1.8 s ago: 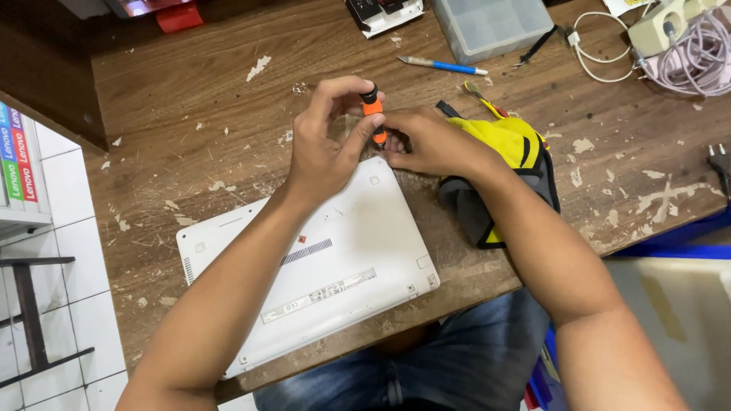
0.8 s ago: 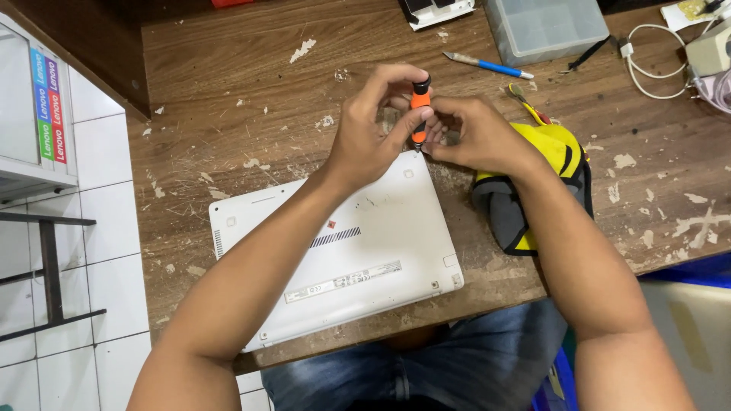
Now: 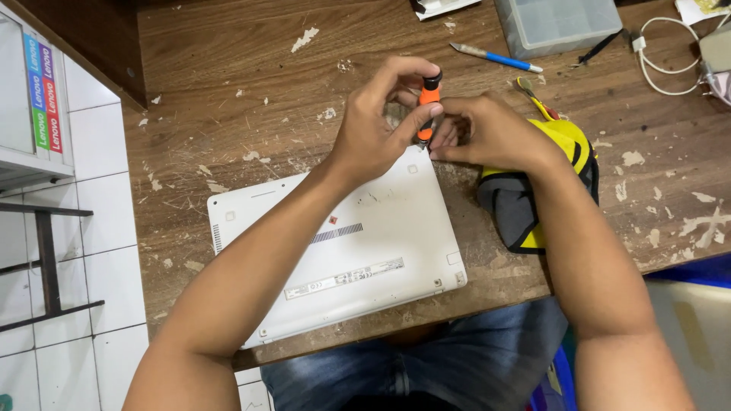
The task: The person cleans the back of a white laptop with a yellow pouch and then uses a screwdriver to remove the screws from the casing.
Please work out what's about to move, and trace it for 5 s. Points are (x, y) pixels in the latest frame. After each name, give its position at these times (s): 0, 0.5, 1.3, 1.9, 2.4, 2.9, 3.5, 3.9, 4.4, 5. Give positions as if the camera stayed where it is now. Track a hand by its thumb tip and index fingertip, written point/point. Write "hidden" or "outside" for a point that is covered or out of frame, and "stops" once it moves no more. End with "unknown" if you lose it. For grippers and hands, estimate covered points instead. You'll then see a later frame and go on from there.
orange and black screwdriver: (428, 107) (427, 103) (414, 94) (374, 109) (343, 117) (352, 112) (344, 117) (342, 127) stops
left hand: (439, 105)/(434, 74) (438, 100)/(427, 69) (426, 85)/(417, 49) (393, 98)/(386, 67) (347, 115)/(331, 76) (348, 116)/(348, 69) (336, 121)/(334, 74) (338, 135)/(331, 86) (348, 128)/(343, 75) (340, 129)/(339, 81)
right hand: (432, 159)/(433, 140) (449, 134)/(437, 121) (456, 101)/(436, 92) (376, 151)/(371, 142) (343, 149)/(345, 136) (354, 145)/(356, 140) (350, 146)/(347, 131) (341, 151)/(345, 140) (344, 156)/(351, 147) (347, 154)/(358, 154)

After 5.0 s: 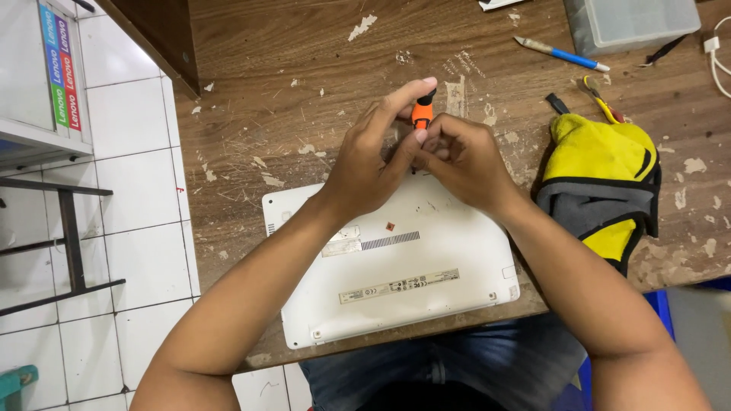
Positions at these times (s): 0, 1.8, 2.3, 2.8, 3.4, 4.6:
orange and black screwdriver: (420, 126) (414, 132) (410, 139) (412, 139) (417, 137) (418, 127)
left hand: (421, 132)/(428, 84) (433, 141)/(421, 108) (432, 144)/(414, 113) (427, 140)/(418, 113) (405, 137)/(425, 104) (419, 138)/(428, 88)

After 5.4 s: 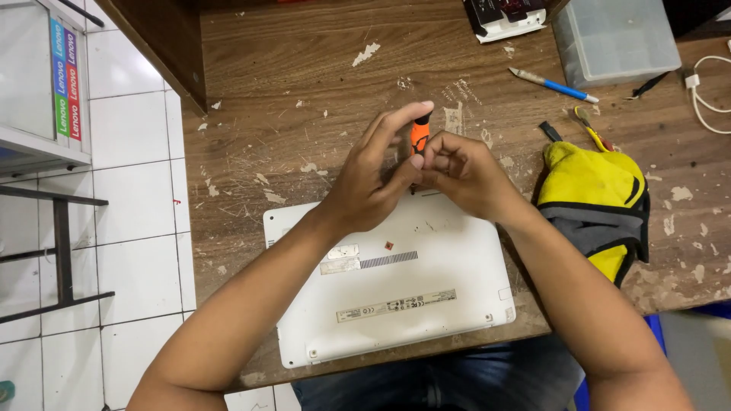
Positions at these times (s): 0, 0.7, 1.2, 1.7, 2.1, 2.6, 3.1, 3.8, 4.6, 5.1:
left hand: (421, 156)/(427, 105) (423, 156)/(432, 122) (417, 154)/(416, 120) (427, 159)/(418, 124) (429, 159)/(419, 124) (425, 159)/(420, 117) (434, 171)/(432, 110) (428, 176)/(436, 112) stops
right hand: (413, 177)/(421, 164) (414, 189)/(405, 177) (414, 184)/(402, 170) (415, 192)/(407, 179) (415, 192)/(402, 181) (411, 191)/(398, 179) (418, 182)/(397, 165) (416, 184)/(411, 171) (410, 188)/(408, 173) (415, 186)/(407, 168)

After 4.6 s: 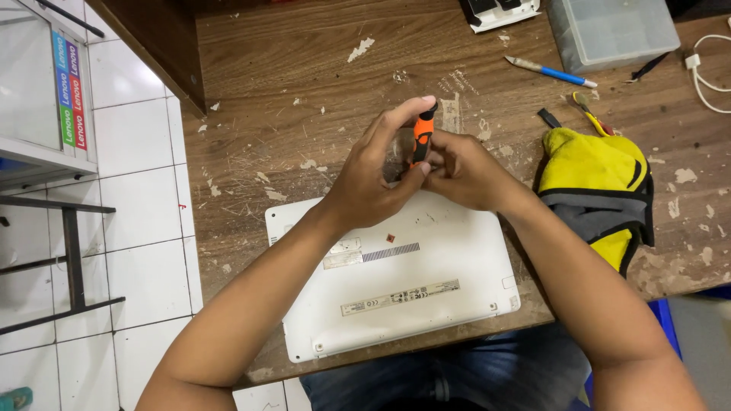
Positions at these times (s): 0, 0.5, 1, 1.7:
orange and black screwdriver: (421, 138) (422, 140) (415, 144) (412, 149)
left hand: (425, 163)/(428, 99) (426, 162)/(428, 99) (417, 148)/(424, 108) (410, 146)/(412, 120)

